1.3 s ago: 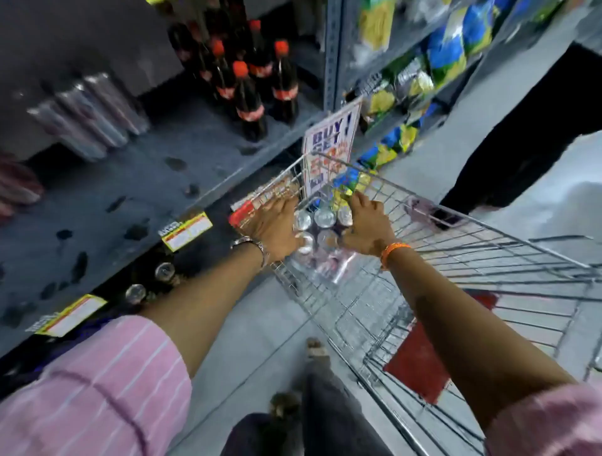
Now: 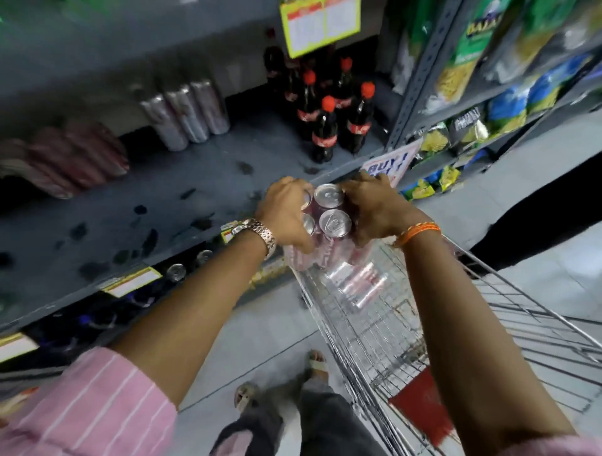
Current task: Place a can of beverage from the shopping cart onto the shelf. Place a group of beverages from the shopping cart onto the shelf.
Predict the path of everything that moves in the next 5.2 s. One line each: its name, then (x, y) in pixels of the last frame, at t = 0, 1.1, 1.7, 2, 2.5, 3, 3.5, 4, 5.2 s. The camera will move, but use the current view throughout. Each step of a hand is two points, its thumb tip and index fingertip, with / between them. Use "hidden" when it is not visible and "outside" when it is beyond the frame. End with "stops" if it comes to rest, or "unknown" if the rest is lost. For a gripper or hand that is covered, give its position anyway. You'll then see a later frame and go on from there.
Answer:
six-pack of red Coca-Cola cans: (325, 224) (87, 219) (92, 218) (56, 225) (68, 222) stops
six-pack of silver Diet Coke cans: (356, 280) (356, 280) (356, 280) (356, 280) (356, 280) (356, 278) (352, 279) (356, 275) (209, 168)
left hand: (312, 252)/(309, 193) (33, 253)/(8, 212) (52, 247)/(6, 190) (88, 217)/(57, 173) (301, 225)/(293, 188) (363, 256)/(362, 240) (352, 263)/(360, 246) (350, 260)/(356, 241) (193, 178)/(171, 150)
right hand: (355, 247)/(336, 196) (80, 230)/(26, 190) (85, 226)/(44, 173) (141, 192)/(113, 121) (349, 223)/(355, 181) (378, 271)/(395, 265) (376, 275)/(379, 274) (381, 271)/(383, 263) (231, 156)/(228, 133)

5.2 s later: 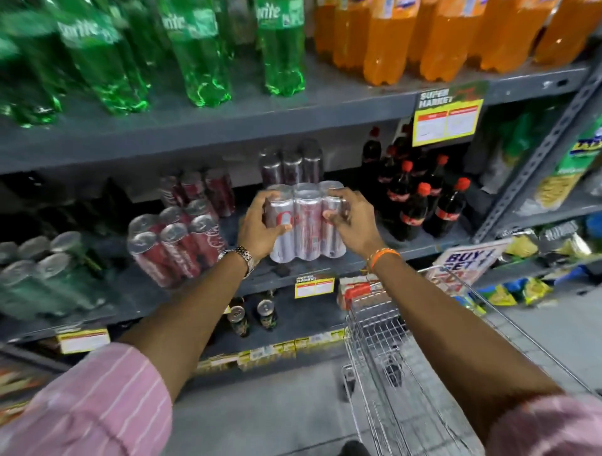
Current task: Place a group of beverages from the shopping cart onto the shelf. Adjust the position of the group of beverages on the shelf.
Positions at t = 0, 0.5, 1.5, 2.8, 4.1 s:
six-pack of red Coca-Cola cans: (177, 244) (177, 244) (177, 244) (177, 244) (191, 250)
left hand: (292, 226)/(281, 200) (282, 231)/(253, 208) (282, 216)/(284, 236) (127, 245)/(122, 234) (144, 256)/(147, 237)
right hand: (327, 215)/(329, 195) (313, 222)/(321, 199) (340, 207)/(338, 213) (222, 224)/(222, 211) (215, 244)/(210, 225)

